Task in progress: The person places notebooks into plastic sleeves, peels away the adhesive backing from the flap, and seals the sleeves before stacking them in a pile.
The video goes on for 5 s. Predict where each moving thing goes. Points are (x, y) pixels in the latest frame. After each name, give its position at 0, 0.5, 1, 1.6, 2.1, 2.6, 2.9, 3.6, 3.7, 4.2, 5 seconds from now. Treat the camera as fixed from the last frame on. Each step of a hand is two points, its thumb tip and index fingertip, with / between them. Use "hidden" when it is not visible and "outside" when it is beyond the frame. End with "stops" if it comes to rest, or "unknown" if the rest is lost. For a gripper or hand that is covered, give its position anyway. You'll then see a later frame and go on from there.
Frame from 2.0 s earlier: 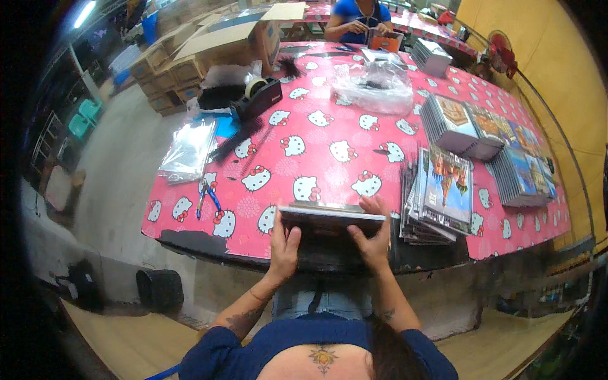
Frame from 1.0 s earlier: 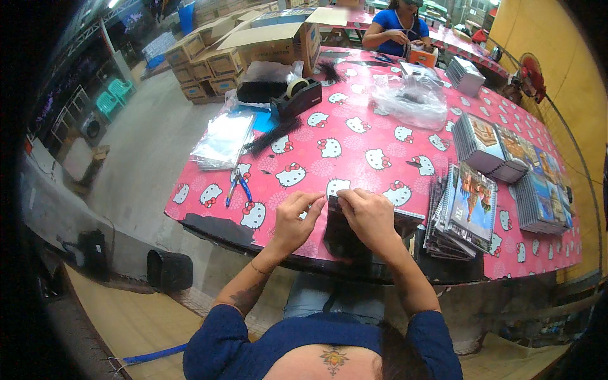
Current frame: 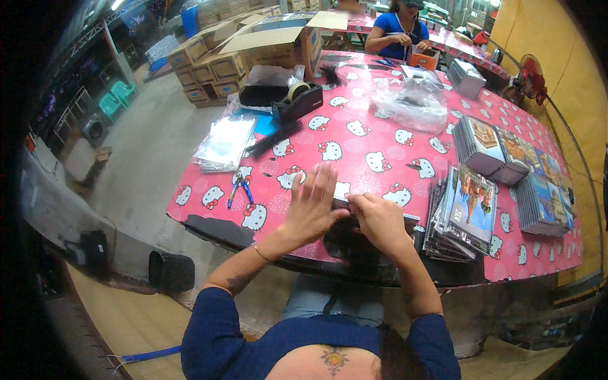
black upright notebook stand: (355, 237) (355, 237) (355, 237) (355, 237) (365, 240) (347, 236) (345, 237) (343, 232) (337, 233) (300, 182) (300, 182)
notebook with cathedral cover: (374, 215) (375, 215) (374, 216) (367, 213) (361, 212) (348, 212) (339, 206) (343, 206) (338, 206) (440, 121) (461, 205)
black spiral binding coil: (309, 190) (324, 198) (324, 198) (325, 197) (356, 205) (344, 204) (334, 198) (339, 200) (334, 202) (385, 197) (440, 190)
left hand: (345, 215)/(334, 177) (343, 221)/(334, 182) (350, 230)/(344, 191) (353, 253)/(357, 217) (361, 250)/(369, 214) (363, 241)/(370, 205) (367, 235)/(372, 195) (370, 223)/(371, 212) (368, 225)/(372, 212) (397, 148)/(405, 138) (452, 188)/(453, 200)
right hand: (354, 207)/(353, 202) (371, 216)/(366, 206) (370, 215)/(366, 204) (382, 224)/(395, 186) (379, 223)/(385, 213) (374, 224)/(374, 215) (369, 222)/(367, 216) (385, 220)/(387, 216) (380, 218)/(385, 215) (474, 220)/(489, 207) (479, 207)/(465, 212)

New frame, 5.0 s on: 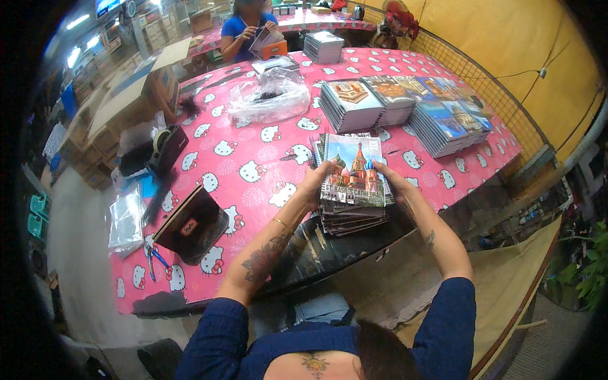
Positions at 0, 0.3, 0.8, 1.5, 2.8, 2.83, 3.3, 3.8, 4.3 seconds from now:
notebook with cathedral cover: (353, 169) (350, 180) (395, 201) (395, 195) (343, 203) (345, 201) (349, 198) (319, 220) (319, 220)
stack of spiral notebooks with cathedral covers: (351, 198) (351, 198) (360, 222) (362, 219) (336, 216) (338, 214) (341, 211) (294, 240) (294, 240)
blue-handled pliers: (155, 260) (155, 260) (155, 260) (155, 260) (155, 260) (155, 260) (150, 253) (255, 243) (285, 247)
left hand: (333, 159)/(342, 169) (321, 167)/(340, 176) (315, 157)/(346, 169) (327, 167)/(356, 182) (262, 240)/(241, 226) (239, 237)/(214, 224) (156, 258)/(145, 253) (252, 249)/(261, 241) (282, 234)/(295, 236)
right hand: (373, 162)/(363, 173) (374, 186)/(378, 168) (346, 264)/(409, 240) (340, 269)/(408, 238) (358, 183)/(354, 189) (359, 181)/(355, 186) (360, 179)/(359, 183) (292, 272)/(290, 260) (310, 250)/(305, 243)

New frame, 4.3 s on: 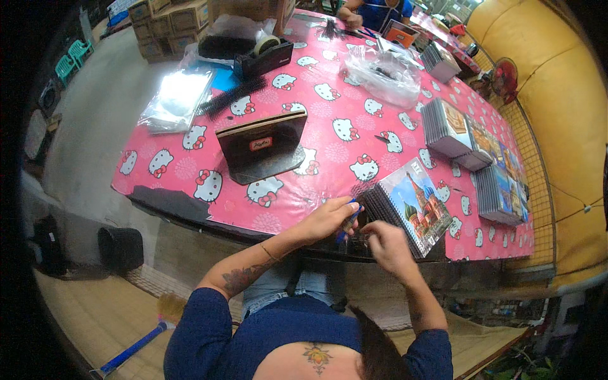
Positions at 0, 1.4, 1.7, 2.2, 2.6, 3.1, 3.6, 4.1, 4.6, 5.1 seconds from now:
right hand: (370, 233)/(369, 224) (374, 173)/(371, 165) (370, 179)/(367, 172) (368, 175)/(364, 171) (366, 169)/(364, 167) (361, 187)/(370, 176) (359, 175)/(367, 172) stops

